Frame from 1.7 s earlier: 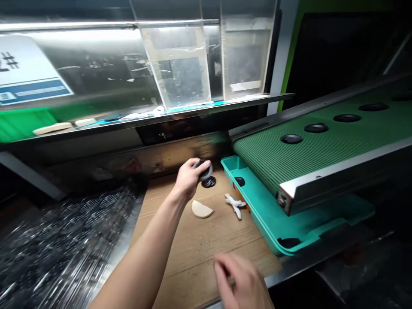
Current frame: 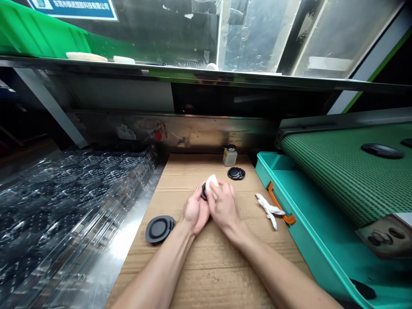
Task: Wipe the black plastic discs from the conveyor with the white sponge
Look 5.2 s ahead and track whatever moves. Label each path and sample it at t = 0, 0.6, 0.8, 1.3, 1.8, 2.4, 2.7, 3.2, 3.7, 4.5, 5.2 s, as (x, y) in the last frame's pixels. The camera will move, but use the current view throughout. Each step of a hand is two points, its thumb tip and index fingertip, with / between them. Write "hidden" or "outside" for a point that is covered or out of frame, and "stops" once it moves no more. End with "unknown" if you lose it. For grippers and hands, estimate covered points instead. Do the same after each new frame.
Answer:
white half-round sponge: (212, 184) (218, 189) (215, 181) (234, 178) (216, 189) (219, 185) (230, 184) (224, 190) (227, 187) (221, 195) (220, 194)
black plastic disc: (205, 191) (208, 191) (210, 192) (207, 191) (207, 190) (213, 196) (209, 194) (203, 195) (212, 199) (193, 237) (160, 233)
left hand: (204, 187)/(209, 180) (204, 186)/(214, 182) (206, 186)/(215, 183) (201, 184)/(210, 181) (202, 184)/(211, 177) (208, 188)/(218, 186) (201, 186)/(214, 187) (194, 189)/(211, 189) (213, 188)/(216, 191) (212, 246)/(190, 217) (164, 222)/(152, 233)
right hand: (212, 192)/(210, 184) (214, 196)/(217, 181) (213, 192)/(213, 179) (234, 179)/(236, 170) (216, 193)/(215, 181) (216, 189)/(216, 182) (230, 184)/(230, 179) (225, 188)/(226, 183) (226, 186)/(225, 182) (222, 195)/(221, 188) (221, 194)/(220, 189)

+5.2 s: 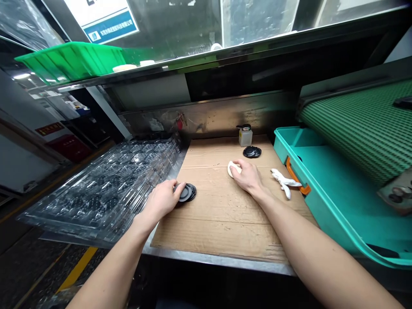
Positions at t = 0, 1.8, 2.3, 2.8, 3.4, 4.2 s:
black plastic disc: (184, 192) outside outside outside outside outside
stack of black plastic discs: (188, 193) outside outside outside outside outside
left hand: (186, 184)/(179, 193) (244, 299)/(249, 296) outside (216, 283)/(225, 294) (221, 288)/(228, 298) (225, 291)/(231, 294)
right hand: (233, 167)/(234, 164) outside outside outside outside outside

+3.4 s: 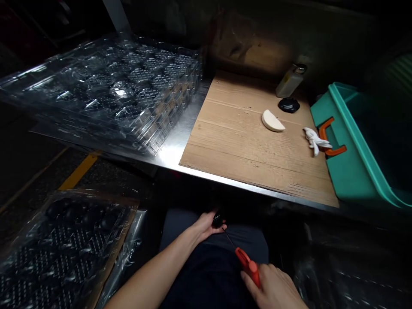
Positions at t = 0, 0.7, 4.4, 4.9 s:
right hand: (248, 270)/(257, 286) (244, 275)/(250, 286) (284, 133)/(280, 126) unknown

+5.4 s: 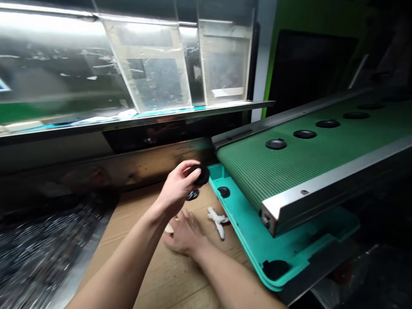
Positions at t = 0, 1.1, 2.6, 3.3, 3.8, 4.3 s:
white half-round sponge: (169, 227) (144, 226) (151, 256) (146, 234) stops
black plastic disc: (198, 175) (145, 239) (148, 242) (146, 245) (144, 247) (144, 244)
left hand: (201, 172)/(200, 166) (138, 229)/(153, 222) (141, 227)/(155, 223) (143, 227)/(156, 222) (145, 228)/(159, 221) (145, 227)/(159, 220)
right hand: (168, 237)/(170, 225) (139, 249)/(138, 238) (149, 248)/(150, 248) (148, 235)/(155, 227) (151, 232)/(158, 213) (151, 236)/(160, 216)

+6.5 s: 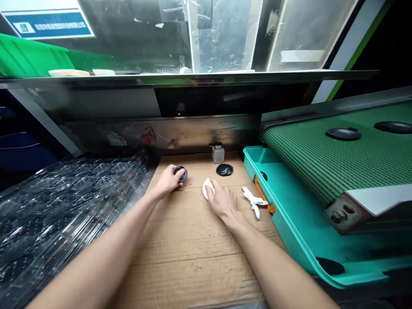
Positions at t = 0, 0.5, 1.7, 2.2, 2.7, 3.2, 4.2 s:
white half-round sponge: (208, 188) (206, 185) (209, 186) (197, 193) (193, 192) (194, 196) (202, 186)
black plastic disc: (343, 134) (343, 134) (279, 130) (192, 193) (190, 185) (192, 187) (195, 192)
left hand: (187, 172)/(183, 174) (198, 163)/(191, 157) (290, 126)/(277, 127) (190, 185)/(198, 181) (188, 184)/(197, 178) (190, 185)/(202, 182) (191, 185)/(201, 182)
right hand: (209, 187)/(212, 181) (209, 186)/(212, 187) (212, 187)/(213, 186) (200, 188)/(203, 179) (196, 188)/(202, 178) (198, 187)/(204, 177) (199, 189)/(203, 181)

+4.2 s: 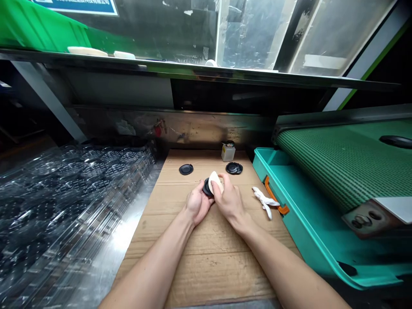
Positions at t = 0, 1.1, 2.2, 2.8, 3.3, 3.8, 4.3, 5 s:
white half-round sponge: (215, 182) (211, 182) (215, 197) (215, 197) (229, 176) (224, 185) (210, 189) (220, 189)
black plastic disc: (208, 187) (207, 187) (210, 187) (210, 186) (210, 188) (206, 187) (203, 188) (197, 178)
left hand: (204, 180)/(214, 178) (206, 180)/(213, 179) (208, 179)/(214, 183) (210, 180)/(217, 183) (205, 180)/(213, 182) (199, 181)/(210, 177) (201, 180)/(210, 178) (184, 171)/(200, 171)
right hand: (214, 184)/(216, 177) (213, 186)/(216, 182) (216, 191)/(215, 192) (219, 190)/(215, 189) (231, 174)/(231, 172) (225, 182)/(226, 181) (215, 188)/(213, 181) (222, 187)/(221, 183)

